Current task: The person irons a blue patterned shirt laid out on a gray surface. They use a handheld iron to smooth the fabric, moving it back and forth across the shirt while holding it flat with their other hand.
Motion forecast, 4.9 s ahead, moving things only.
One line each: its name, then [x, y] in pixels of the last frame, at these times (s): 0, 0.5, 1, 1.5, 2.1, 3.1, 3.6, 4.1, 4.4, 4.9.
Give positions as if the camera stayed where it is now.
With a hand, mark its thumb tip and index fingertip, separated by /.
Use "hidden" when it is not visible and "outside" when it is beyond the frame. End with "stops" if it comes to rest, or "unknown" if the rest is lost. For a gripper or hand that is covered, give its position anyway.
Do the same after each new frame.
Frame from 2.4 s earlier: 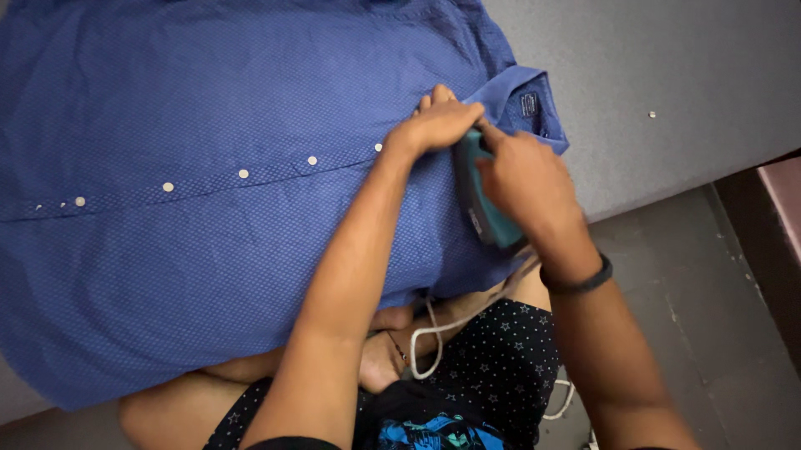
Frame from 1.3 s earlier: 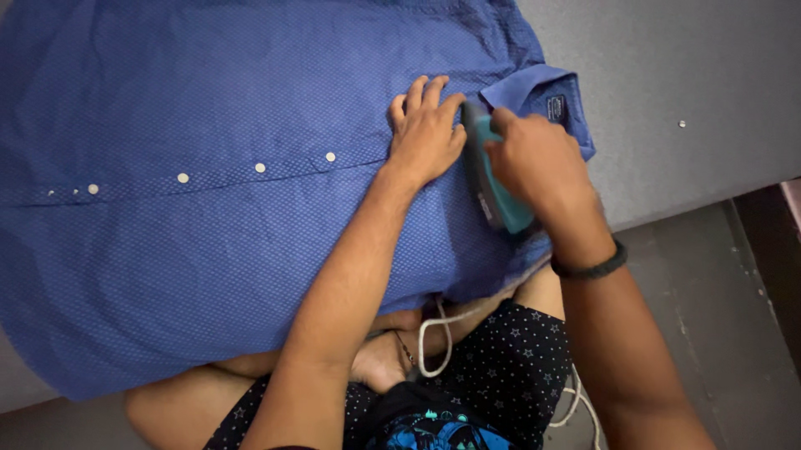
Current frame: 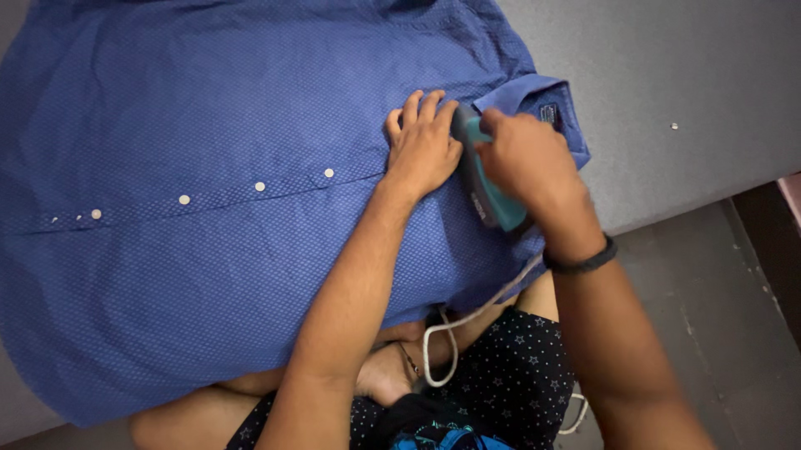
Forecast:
teal and gray clothes iron: [493, 170] [494, 176] [494, 177] [495, 168] [494, 170] [454, 237] [251, 239] [191, 214] [328, 117] [315, 128]
left hand: [453, 143]/[452, 102] [452, 143]/[452, 103] [453, 144]/[452, 104] [452, 143]/[450, 101] [450, 139]/[449, 98] [326, 204]/[285, 178] [89, 259]/[5, 255] [38, 265]/[7, 224] [29, 262]/outside [32, 221]/outside
right hand: [480, 145]/[490, 129] [479, 152]/[488, 133] [479, 152]/[490, 134] [477, 144]/[486, 125] [480, 145]/[491, 128] [454, 241]/[457, 212] [220, 248]/[201, 221] [171, 212]/[142, 178] [304, 113]/[295, 67] [295, 135]/[302, 93]

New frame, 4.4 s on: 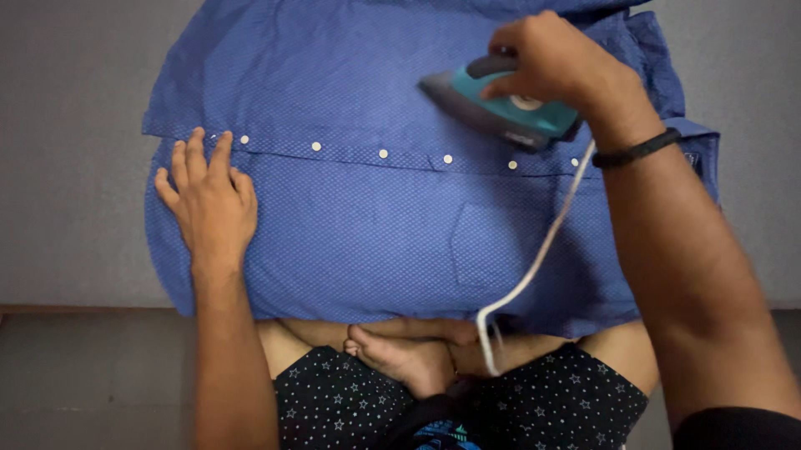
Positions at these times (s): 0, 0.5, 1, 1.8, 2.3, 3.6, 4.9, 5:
teal and gray clothes iron: [507, 103] [490, 111] [395, 91] outside [456, 49] [531, 108] [443, 56] [456, 33]
left hand: [236, 172]/[226, 138] [244, 141]/[213, 117] [262, 82]/[222, 50] [261, 82]/[212, 48] [262, 85]/[214, 53] [271, 85]/[224, 53] [268, 84]/[219, 52] [268, 84]/[217, 53]
right hand: [486, 94]/[491, 48] [470, 115]/[488, 74] [378, 98]/[387, 51] outside [434, 36]/[452, 3] [511, 115]/[533, 72] [416, 43]/[450, 4] [425, 18]/outside

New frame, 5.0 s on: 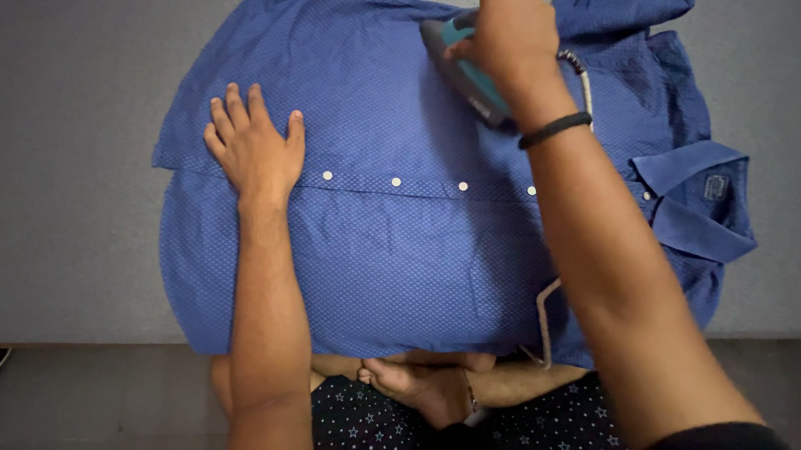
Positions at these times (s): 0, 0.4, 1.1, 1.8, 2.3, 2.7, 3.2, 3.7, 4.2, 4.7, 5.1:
teal and gray clothes iron: [476, 69] [385, 138] [425, 59] [498, 98] [527, 134] [557, 77] [541, 69] [500, 60] [474, 86] [447, 130] [473, 115]
left hand: [296, 117]/[249, 88] [280, 118]/[249, 89] [304, 117]/[245, 89] [311, 118]/[250, 88] [307, 118]/[245, 88] [308, 117]/[247, 87] [306, 117]/[245, 88] [307, 118]/[246, 88] [307, 120]/[245, 88] [310, 123]/[249, 91] [322, 129]/[250, 95]
right hand: [446, 55]/[474, 16] [370, 145]/[375, 102] [398, 54]/[406, 18] [478, 103]/[494, 59] [510, 145]/[514, 100] [533, 62]/[572, 12] [519, 66]/[533, 22] [482, 64]/[505, 8] [460, 94]/[470, 52] [436, 142]/[442, 98] [451, 105]/[462, 72]

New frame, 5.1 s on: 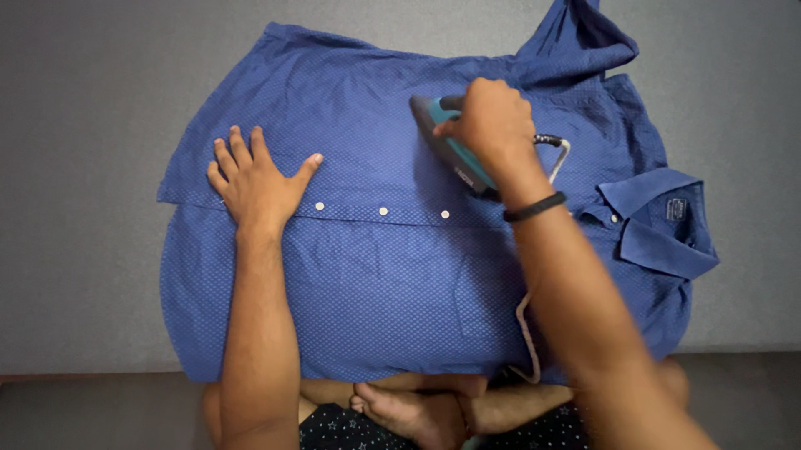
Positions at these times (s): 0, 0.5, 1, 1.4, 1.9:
teal and gray clothes iron: [459, 144] [436, 154] [416, 155] [419, 135] [443, 143]
left hand: [319, 159]/[253, 130] [319, 159]/[259, 129] [336, 171]/[312, 144] [326, 163]/[288, 138] [325, 165]/[280, 136]
right hand: [438, 135]/[448, 105] [424, 159]/[431, 122] [403, 157]/[414, 121] [400, 123]/[411, 99] [424, 133]/[432, 105]

